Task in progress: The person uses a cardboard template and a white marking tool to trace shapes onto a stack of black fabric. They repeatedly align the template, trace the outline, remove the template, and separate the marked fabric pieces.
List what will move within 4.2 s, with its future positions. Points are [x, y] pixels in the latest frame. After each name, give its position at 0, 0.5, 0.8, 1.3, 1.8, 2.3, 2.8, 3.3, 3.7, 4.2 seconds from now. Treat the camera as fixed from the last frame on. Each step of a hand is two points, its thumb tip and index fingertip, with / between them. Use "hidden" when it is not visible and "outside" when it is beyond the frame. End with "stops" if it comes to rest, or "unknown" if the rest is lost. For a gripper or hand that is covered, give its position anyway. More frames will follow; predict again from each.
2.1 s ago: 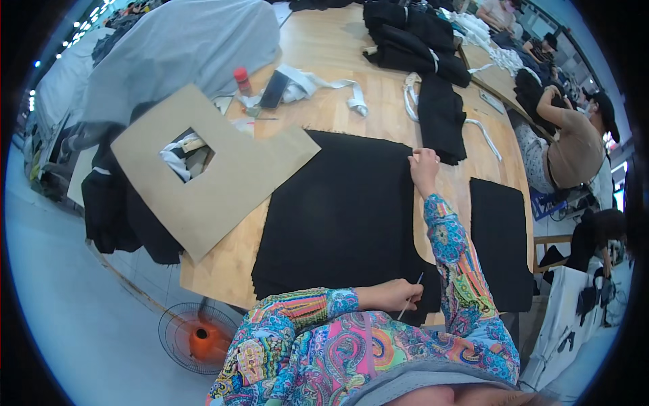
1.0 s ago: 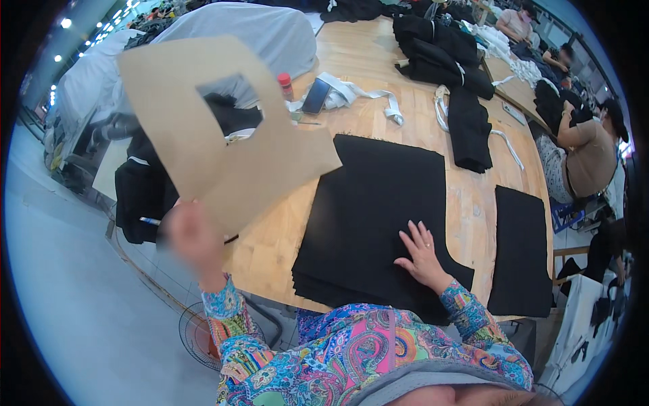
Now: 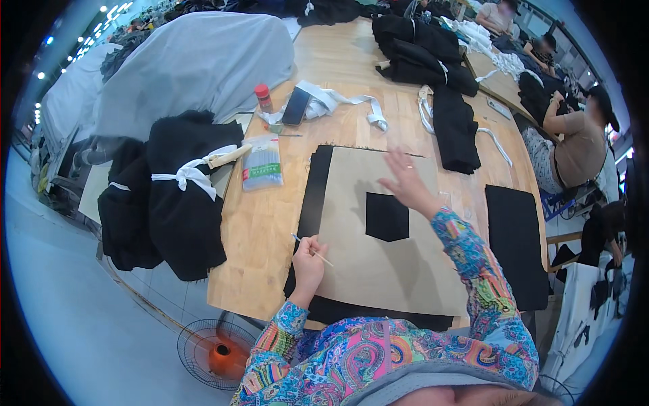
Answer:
cardboard template with pocket cutout: [385, 249] [384, 248] [384, 247] [383, 247] [381, 248] [378, 248] [377, 249] [377, 248] [376, 251] [371, 238]
white marking pen with blue end: [313, 251] [317, 252] [320, 254] [319, 254] [315, 266] [304, 285] [302, 284] [326, 252] [345, 227] [323, 217]
left hand: [326, 246]/[319, 249] [329, 250]/[323, 246] [330, 250]/[324, 239] [330, 251]/[326, 249] [326, 263]/[320, 264] [313, 282]/[306, 284] [312, 283]/[305, 283] [314, 278]/[307, 276] [347, 238]/[346, 233] [337, 232]/[329, 227]
right hand: [380, 182]/[386, 154] [338, 184]/[345, 160] unknown

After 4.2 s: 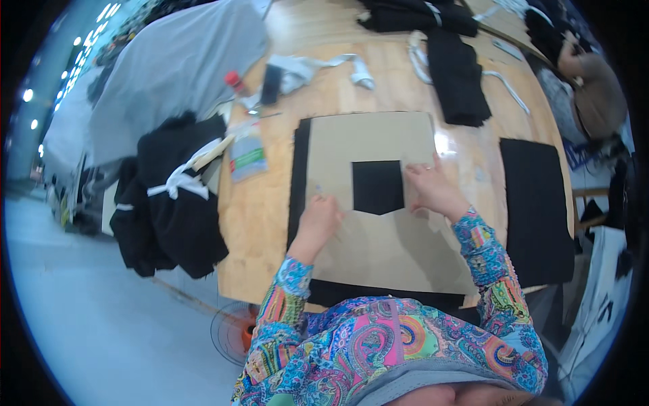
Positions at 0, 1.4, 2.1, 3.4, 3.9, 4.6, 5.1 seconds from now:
white marking pen with blue end: [323, 200] [384, 160] [338, 161] [339, 162] [342, 165] [351, 208] [372, 213]
left hand: [341, 215]/[331, 211] [386, 159]/[383, 158] [344, 159]/[342, 158] [342, 160]/[340, 159] [346, 165]/[342, 164] [350, 206]/[349, 204] [370, 211]/[368, 209]

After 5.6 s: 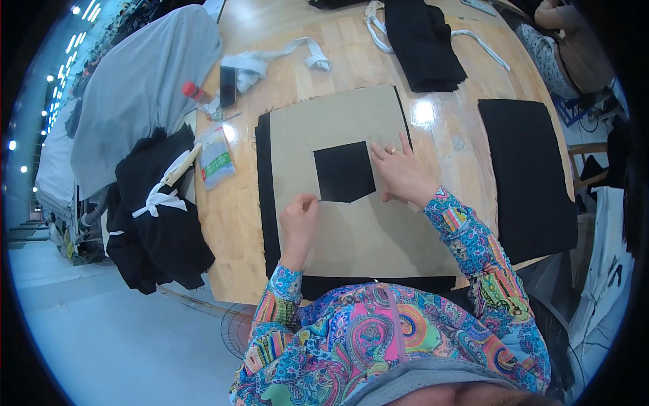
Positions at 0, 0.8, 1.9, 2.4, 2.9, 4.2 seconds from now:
cardboard template with pocket cutout: [351, 210] [351, 210] [351, 210] [351, 210] [351, 210] [222, 190]
white marking pen with blue end: [315, 201] [368, 191] [354, 157] [357, 143] [372, 190] [189, 278]
left hand: [313, 200]/[311, 198] [369, 193]/[369, 190] [356, 154]/[354, 153] [358, 143]/[356, 141] [369, 191]/[369, 187] [181, 258]/[182, 265]
right hand: [389, 196]/[376, 154] [388, 196]/[375, 156] [388, 198]/[375, 157] [387, 196]/[374, 156] [386, 195]/[374, 155] [382, 276]/[379, 258]

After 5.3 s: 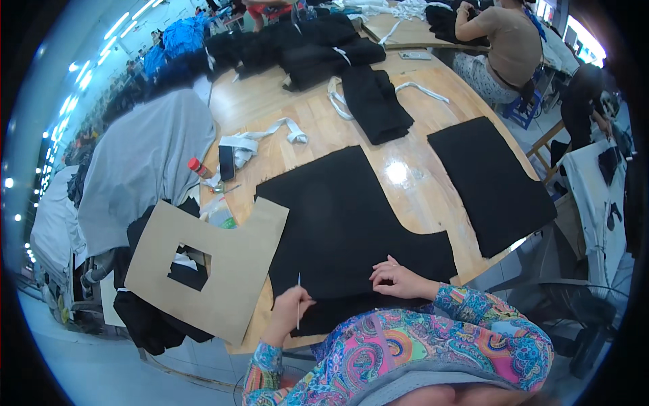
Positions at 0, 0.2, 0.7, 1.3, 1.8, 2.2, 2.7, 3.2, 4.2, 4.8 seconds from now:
white marking pen with blue end: [299, 300] [294, 284] [279, 258] [362, 119] [479, 137] [484, 226] [474, 258] [440, 273] [449, 270] [324, 282]
black fabric panel: [340, 233] [337, 229] [339, 216] [437, 187] [492, 114] [485, 178] [484, 188] [490, 183] stops
black fabric panel: [330, 315] [330, 315] [330, 315] [330, 315] [330, 315] [330, 315] [330, 315] [338, 235] [331, 236] [334, 247]
left hand: [310, 302]/[305, 299] [305, 296]/[298, 291] [297, 264]/[287, 262] [377, 106]/[368, 108] [482, 152]/[482, 153] [482, 234]/[483, 234] [475, 266]/[474, 262] [440, 285]/[442, 278] [452, 276]/[449, 270] [340, 276]/[333, 271]
right hand: [376, 293]/[377, 288] [371, 301]/[371, 283] [410, 257]/[401, 247] [523, 113]/[519, 111] [569, 113]/[565, 108] [554, 195]/[552, 191] [558, 218]/[560, 211] [416, 149]/[416, 148] [364, 150]/[367, 147] [336, 231]/[327, 222]

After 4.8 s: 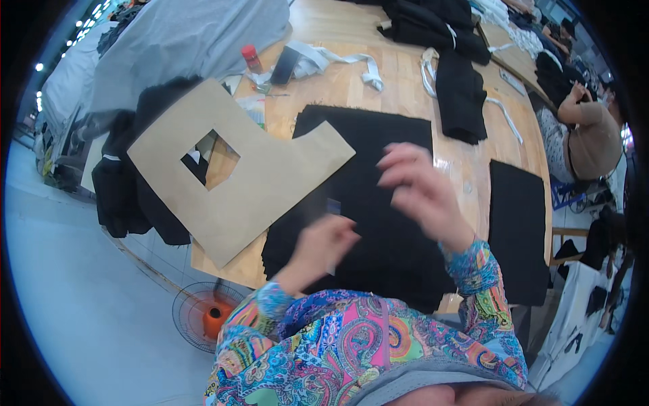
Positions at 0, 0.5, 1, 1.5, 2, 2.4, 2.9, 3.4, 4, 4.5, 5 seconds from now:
cardboard template with pocket cutout: [243, 175] [243, 175] [243, 175] [243, 175] [243, 175] [243, 175] [243, 175] [243, 175] [272, 173] [369, 218] [371, 215]
white marking pen with blue end: [334, 235] [281, 244] [286, 247] [278, 244] [280, 246] [262, 252] [228, 245] [184, 243] [189, 238] [296, 209] [303, 199]
left hand: [353, 239]/[348, 229] [295, 243]/[283, 240] [296, 243]/[286, 242] [288, 239]/[281, 241] [286, 241]/[279, 242] [276, 241]/[269, 243] [241, 231]/[237, 236] [193, 223]/[184, 226] [200, 215]/[193, 226] [305, 201]/[300, 200] [313, 194]/[305, 195]
right hand: [397, 201]/[390, 186] outside outside outside outside outside/[208, 393] outside [355, 137]/[365, 128] [420, 181]/[419, 171] [472, 262]/[477, 253] [353, 150]/[354, 128]

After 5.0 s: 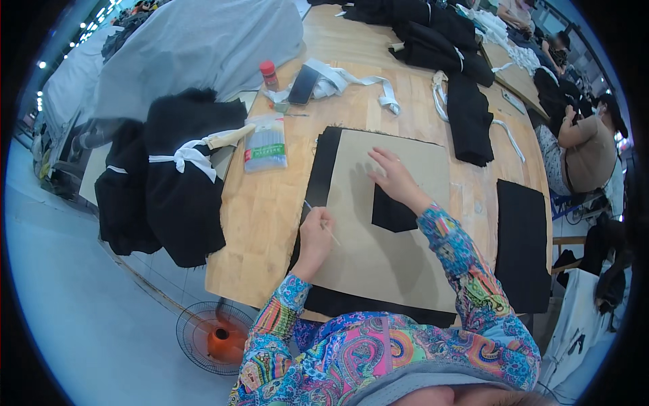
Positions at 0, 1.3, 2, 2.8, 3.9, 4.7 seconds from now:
white marking pen with blue end: [322, 223] [316, 275] [306, 283] [304, 282] [338, 232] [347, 207]
left hand: [332, 219]/[325, 220] [328, 268]/[319, 266] [315, 275]/[307, 280] [313, 276]/[306, 279] [347, 234]/[342, 228] [358, 208]/[352, 201]
right hand: [373, 175]/[373, 153] [354, 191]/[358, 146] [354, 191]/[359, 144] unknown

